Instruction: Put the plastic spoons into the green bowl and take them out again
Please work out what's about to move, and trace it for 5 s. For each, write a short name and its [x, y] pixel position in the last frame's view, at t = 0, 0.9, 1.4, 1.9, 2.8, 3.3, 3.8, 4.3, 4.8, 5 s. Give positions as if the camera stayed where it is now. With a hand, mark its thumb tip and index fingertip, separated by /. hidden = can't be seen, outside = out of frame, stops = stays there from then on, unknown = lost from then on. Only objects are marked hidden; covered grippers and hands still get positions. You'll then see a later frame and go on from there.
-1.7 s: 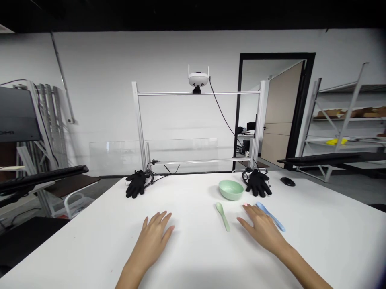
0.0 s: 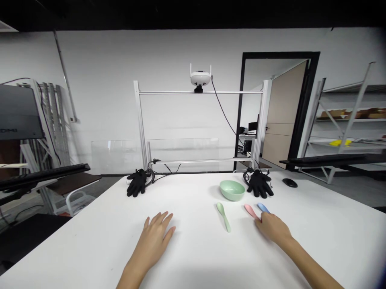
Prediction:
pink plastic spoon: [255, 216] [237, 189] [235, 192] [235, 192] [236, 193] [236, 193] [236, 193] [236, 193] [233, 192] [236, 190]
right hand: [259, 219]/[261, 227] [234, 186]/[242, 190] [232, 190]/[240, 188] unknown

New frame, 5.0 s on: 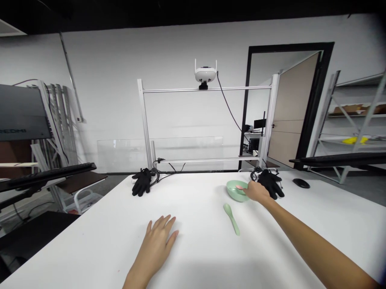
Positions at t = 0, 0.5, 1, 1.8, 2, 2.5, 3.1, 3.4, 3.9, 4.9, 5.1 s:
pink plastic spoon: [244, 190] [248, 189] [265, 190] [273, 217] [272, 217] [274, 218] [277, 221] stops
blue plastic spoon: [295, 225] [295, 225] [295, 225] [295, 225] [295, 225] [295, 225] [295, 225] [295, 225] [289, 221] [257, 219] [256, 219]
right hand: [239, 186]/[249, 190] [245, 187]/[251, 192] [265, 192]/[268, 200] [276, 218]/[279, 226] [276, 219]/[279, 226] [276, 220]/[280, 226] [277, 221]/[281, 229] [278, 212]/[285, 224] [288, 221]/[290, 224] [259, 220]/[260, 223] [258, 221]/[260, 225]

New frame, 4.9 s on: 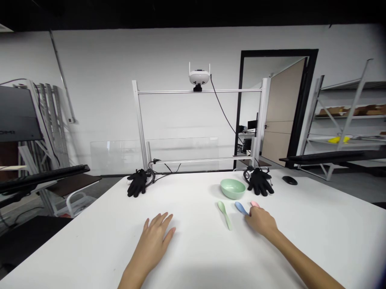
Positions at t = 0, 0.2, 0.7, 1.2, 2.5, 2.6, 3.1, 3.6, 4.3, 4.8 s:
pink plastic spoon: [256, 206] [256, 206] [256, 206] [256, 206] [256, 206] [256, 206] [256, 206] [263, 213] [244, 186] [236, 189]
right hand: [250, 216]/[251, 219] [250, 216]/[251, 220] [247, 217]/[250, 220] [247, 215]/[251, 220] [252, 208]/[252, 200] [252, 208]/[252, 200] [259, 202]/[262, 202] [268, 215]/[271, 222] [248, 190]/[250, 193] [232, 188]/[242, 191]

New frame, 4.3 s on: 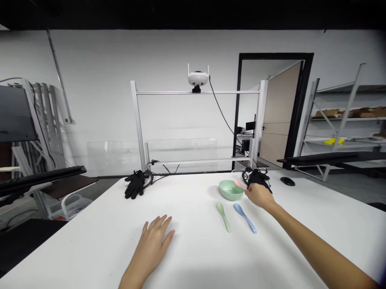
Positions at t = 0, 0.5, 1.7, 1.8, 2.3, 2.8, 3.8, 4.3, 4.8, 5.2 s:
pink plastic spoon: [243, 188] [236, 191] [237, 193] [237, 193] [237, 193] [237, 193] [233, 191] [243, 186] [253, 208] [254, 213]
right hand: [247, 192]/[249, 195] [231, 189]/[241, 192] [244, 194]/[246, 191] [248, 199]/[249, 195] [255, 215]/[255, 207] [253, 212]/[253, 206] [232, 193]/[239, 188] [246, 191]/[249, 196] [258, 215]/[263, 224] [258, 219]/[262, 228]

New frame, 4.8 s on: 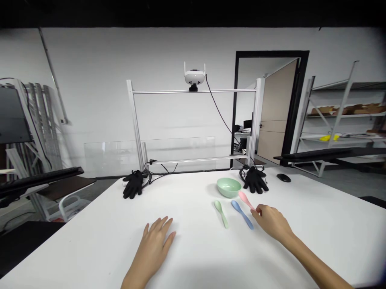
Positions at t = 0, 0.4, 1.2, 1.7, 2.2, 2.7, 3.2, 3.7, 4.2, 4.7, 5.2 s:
pink plastic spoon: [249, 204] [250, 209] stops
blue plastic spoon: [242, 214] [242, 214] [242, 214] [242, 214] [240, 211] [249, 205] [266, 209] stops
right hand: [254, 211]/[259, 219] [255, 215]/[258, 224] [253, 216]/[257, 224] [249, 210]/[254, 219] [245, 216]/[242, 205] [255, 209]/[257, 215] [271, 213]/[272, 217] [269, 214]/[274, 219] [249, 201]/[251, 202] [234, 208]/[236, 202] [236, 210]/[237, 203]

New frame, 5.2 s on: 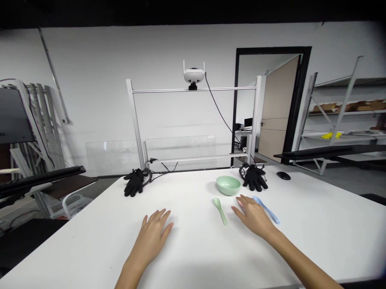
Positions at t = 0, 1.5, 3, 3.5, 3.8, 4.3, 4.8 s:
pink plastic spoon: [243, 206] [243, 206] [232, 182] [231, 186] [230, 187] stops
right hand: [235, 207]/[236, 200] [239, 202]/[242, 203] [233, 183]/[238, 186] unknown

